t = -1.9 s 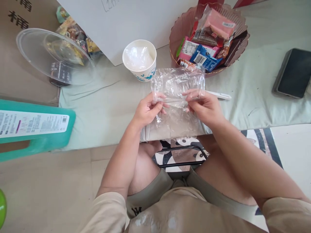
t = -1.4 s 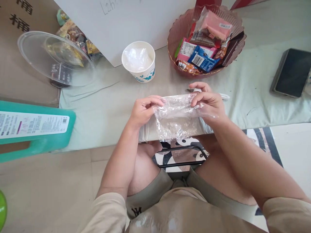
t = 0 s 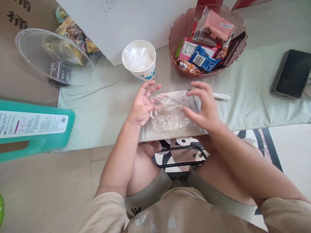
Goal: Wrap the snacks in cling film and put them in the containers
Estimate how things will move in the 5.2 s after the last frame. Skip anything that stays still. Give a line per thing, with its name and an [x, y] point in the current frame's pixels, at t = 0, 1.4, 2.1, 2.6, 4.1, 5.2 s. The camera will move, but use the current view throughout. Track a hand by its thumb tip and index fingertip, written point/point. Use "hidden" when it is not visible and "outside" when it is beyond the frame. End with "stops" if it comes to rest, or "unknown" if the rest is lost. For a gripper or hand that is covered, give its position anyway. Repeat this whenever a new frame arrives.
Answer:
clear cling film sheet: [170, 111] [176, 110] [178, 92] [177, 100] hidden [137, 56]
clear round plastic container: [55, 57] [55, 57] [55, 57] [55, 57] [55, 57] [53, 73]
left hand: [162, 106]/[155, 84] [161, 95]/[162, 106] [172, 100]/[168, 90] [171, 97]/[177, 97] unknown
right hand: [180, 111]/[182, 98] [192, 99]/[188, 111] [182, 102]/[185, 102] [179, 102]/[186, 91] [179, 94]/[181, 97] [154, 104]/[156, 106]

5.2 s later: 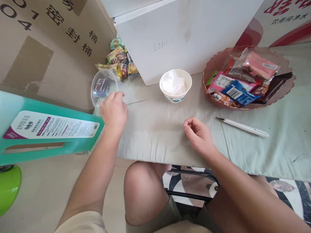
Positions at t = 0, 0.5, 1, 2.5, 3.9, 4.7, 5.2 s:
white utility knife: [243, 127] [243, 127] [243, 127] [243, 125] [227, 135] [226, 126] [255, 129]
clear cling film sheet: hidden hidden hidden [207, 125] [210, 116] [196, 116] [195, 126]
blue snack packet: hidden hidden hidden [212, 122] [210, 116] [199, 114] [198, 126]
yellow snack packet: hidden hidden hidden [215, 112] [210, 104] hidden hidden
left hand: [125, 101]/[128, 96] [141, 79]/[139, 72] unknown
right hand: [183, 127]/[184, 129] [184, 128]/[185, 131] [185, 125]/[185, 129] [233, 130]/[232, 126] [227, 130]/[211, 136] [226, 131]/[220, 124] [228, 128]/[223, 121]

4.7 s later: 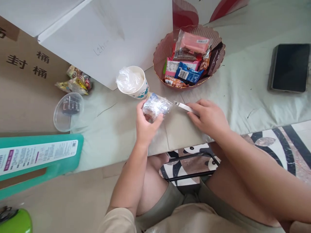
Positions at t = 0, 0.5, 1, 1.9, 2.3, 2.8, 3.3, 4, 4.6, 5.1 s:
white utility knife: [187, 108] [206, 103] stops
clear cling film sheet: [156, 107] [161, 116] [156, 118] [167, 118] [170, 112] [170, 113] [167, 119] [169, 131] [161, 130] [160, 130]
blue snack packet: [156, 106] [162, 116] [166, 118] [175, 116] [174, 116] [174, 116] [174, 116] [170, 125] [171, 121] [171, 121]
yellow snack packet: hidden hidden [161, 120] [176, 125] [173, 125] [173, 125] [173, 125] [167, 131] [171, 128] [171, 129]
left hand: [163, 114]/[147, 101] [164, 121]/[161, 109] [143, 109]/[143, 111] [149, 119]/[152, 120] [136, 98]/[133, 102] [165, 129]/[160, 122] [155, 144]/[155, 149] [154, 126]/[158, 116] [141, 132]/[138, 119] [141, 136]/[141, 133]
right hand: [189, 112]/[185, 107] [189, 109]/[185, 104] [183, 121]/[170, 117] [190, 116]/[187, 113] [206, 83]/[204, 82] [190, 117]/[183, 110] [198, 131]/[196, 135] [176, 133]/[167, 127] [172, 131]/[164, 120] [172, 132]/[165, 120]

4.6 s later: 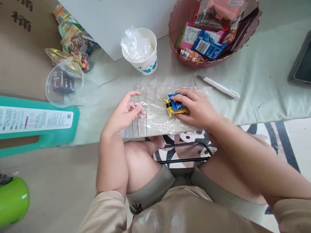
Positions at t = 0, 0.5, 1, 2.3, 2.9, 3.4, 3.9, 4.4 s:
clear cling film sheet: [165, 110] [164, 110] [163, 108] [177, 102] [176, 105] [175, 106] [174, 105] [174, 109]
blue snack packet: [177, 102] [177, 102] [177, 102] [189, 101] [217, 27] outside outside [186, 5]
yellow snack packet: [175, 110] [175, 110] [175, 110] [176, 100] [205, 2] [173, 24] stops
left hand: [143, 109]/[140, 96] [143, 113]/[143, 111] [143, 121]/[145, 107] [158, 85]/[168, 87] [169, 99]/[170, 94] stops
right hand: [176, 113]/[169, 100] [175, 113]/[170, 100] [175, 113]/[170, 100] [179, 111]/[175, 93] outside/[197, 3] outside [210, 60]/[212, 54] [189, 12]/[183, 0]

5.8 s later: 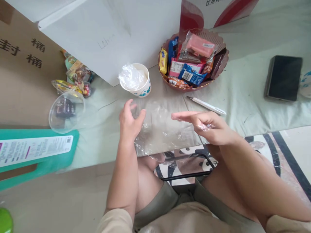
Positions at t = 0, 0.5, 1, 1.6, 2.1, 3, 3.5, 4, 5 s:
clear cling film sheet: [168, 131] [175, 148] [191, 151] [181, 128] [174, 122] [168, 125] [171, 119] [174, 120] [161, 129]
left hand: [145, 111]/[135, 100] [164, 125]/[163, 116] [167, 124]/[165, 115] [154, 125]/[147, 103] [146, 112]/[144, 101] [123, 109]/[122, 101] [132, 103]/[130, 104] [135, 109]/[128, 116] [134, 109]/[124, 118]
right hand: [190, 129]/[206, 133] [209, 134]/[217, 133] [199, 122]/[210, 122] [204, 100]/[201, 103] [199, 100]/[202, 107] [189, 118]/[199, 116] [194, 113]/[204, 112] unknown

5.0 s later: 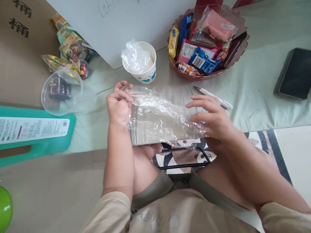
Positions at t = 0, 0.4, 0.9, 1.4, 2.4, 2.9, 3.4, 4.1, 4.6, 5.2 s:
clear cling film sheet: [164, 118] [162, 117] [157, 121] [152, 123] [172, 115] [180, 109] [181, 102] [178, 101] [178, 111] [179, 108]
left hand: [136, 94]/[125, 103] [136, 96]/[130, 85] [141, 98]/[133, 90] [138, 94]/[132, 96] [154, 102]/[154, 100] [163, 99]/[154, 88] [171, 99]/[175, 102] [169, 106]/[168, 104] [163, 113]/[165, 112] [163, 109]/[166, 106]
right hand: [192, 118]/[190, 123] [192, 120]/[179, 124] [191, 135]/[172, 140] [183, 152]/[173, 157] [182, 108]/[187, 111] [189, 100]/[193, 103] [191, 94]/[194, 99] [189, 101]/[191, 105] [206, 97]/[199, 113] [195, 104]/[198, 90]

